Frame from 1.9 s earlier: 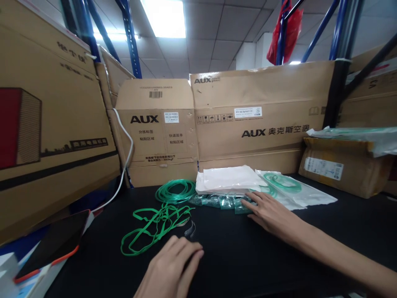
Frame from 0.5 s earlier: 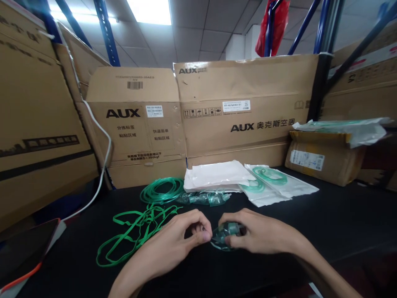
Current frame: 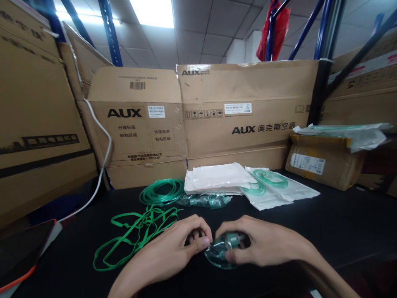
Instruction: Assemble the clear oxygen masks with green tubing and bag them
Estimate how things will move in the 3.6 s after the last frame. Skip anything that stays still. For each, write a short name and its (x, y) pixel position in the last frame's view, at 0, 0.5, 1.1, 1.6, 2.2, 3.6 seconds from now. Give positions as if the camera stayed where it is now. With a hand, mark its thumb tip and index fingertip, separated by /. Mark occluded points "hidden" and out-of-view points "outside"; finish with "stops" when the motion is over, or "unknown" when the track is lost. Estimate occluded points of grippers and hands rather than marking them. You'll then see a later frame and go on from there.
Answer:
clear green oxygen mask: (225, 249) (225, 242) (223, 229) (213, 224) (214, 228) (216, 231)
metal nose clip: (208, 247) (214, 241) (210, 222) (211, 217) (215, 223) (218, 226)
left hand: (209, 238)/(210, 243) (213, 234)/(215, 235) (211, 219)/(204, 217) (211, 213)/(210, 226) (217, 227)/(213, 237) (211, 228)/(217, 230)
right hand: (229, 263)/(216, 245) (225, 253)/(213, 235) (220, 236)/(212, 223) (210, 222)/(209, 213) (219, 221)/(225, 229) (217, 227)/(220, 227)

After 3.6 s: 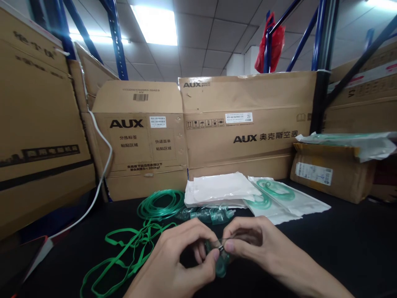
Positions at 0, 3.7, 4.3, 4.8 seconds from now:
clear green oxygen mask: (219, 257) outside outside (228, 278)
metal nose clip: (221, 248) hidden (231, 297) (224, 277)
right hand: (220, 254)/(224, 252) outside outside/(222, 291) (243, 289)/(222, 268)

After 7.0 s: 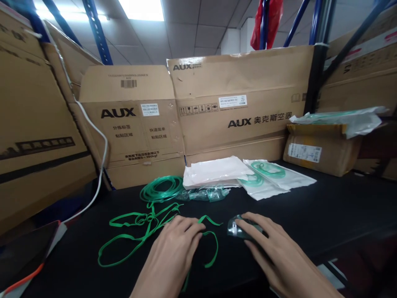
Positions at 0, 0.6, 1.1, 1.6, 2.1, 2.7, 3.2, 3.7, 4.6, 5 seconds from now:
clear green oxygen mask: (239, 228) (240, 227) (238, 226) (241, 233) (241, 242) (236, 255) (239, 266) (240, 258) (240, 268) (235, 261)
metal nose clip: (234, 226) (234, 226) (234, 225) (237, 220) (233, 227) (238, 256) (241, 263) (245, 271) hidden hidden
green elastic strap: (205, 233) (190, 231) (188, 231) (188, 233) (191, 228) (193, 227) (187, 234) (195, 224) (197, 226) (214, 260)
left hand: (199, 232)/(207, 227) (218, 253)/(234, 253) (219, 253)/(233, 260) (225, 250)/(233, 251) (221, 246)/(229, 248) (214, 245)/(227, 248) (220, 252)/(229, 255) (212, 250)/(227, 254) unknown
right hand: (251, 242)/(234, 224) (249, 240)/(233, 221) (249, 236)/(234, 217) (243, 230)/(234, 216) (245, 233)/(236, 222) (243, 256)/(235, 247) (235, 251)/(232, 256) (240, 242)/(241, 252) (235, 252)/(234, 260) (243, 243)/(244, 255)

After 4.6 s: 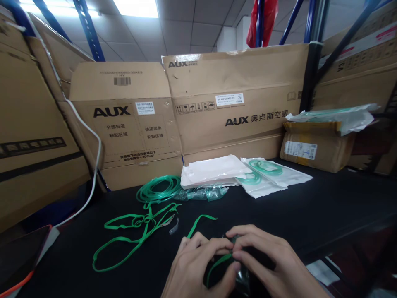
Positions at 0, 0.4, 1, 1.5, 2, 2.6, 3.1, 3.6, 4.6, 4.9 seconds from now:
clear green oxygen mask: (239, 267) (234, 260) (226, 252) (232, 254) (230, 251) (228, 221) (229, 219) (228, 220) (227, 231) (227, 231)
green elastic strap: (195, 226) (213, 260) (232, 241) (235, 255) (218, 254) (219, 242) (214, 246) (213, 246) (211, 261) (216, 264)
right hand: (234, 251)/(233, 259) (242, 242)/(243, 253) (262, 214)/(259, 218) (233, 265)/(226, 224) (232, 262)/(224, 225) (229, 234)/(228, 208) (228, 225)/(231, 215) (227, 227)/(231, 218) (233, 225)/(233, 233) (235, 224)/(233, 232)

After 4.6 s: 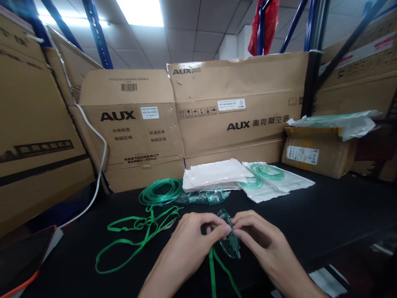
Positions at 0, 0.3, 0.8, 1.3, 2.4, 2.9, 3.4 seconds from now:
clear green oxygen mask: (229, 235) (229, 235) (228, 226) (218, 222) (240, 220) (240, 217) (241, 217)
green elastic strap: (213, 265) (218, 269) (218, 262) (213, 253) (208, 235) stops
left hand: (227, 226)/(231, 235) (234, 240)/(236, 228) (223, 237)/(229, 227) (215, 232)/(222, 224) (160, 194)/(161, 198) (150, 187)/(146, 183) unknown
right hand: (235, 229)/(235, 237) (237, 229)/(235, 237) (244, 222)/(241, 231) (252, 213)/(248, 214) (247, 235)/(233, 222) (246, 234)/(232, 220) (246, 231)/(234, 221)

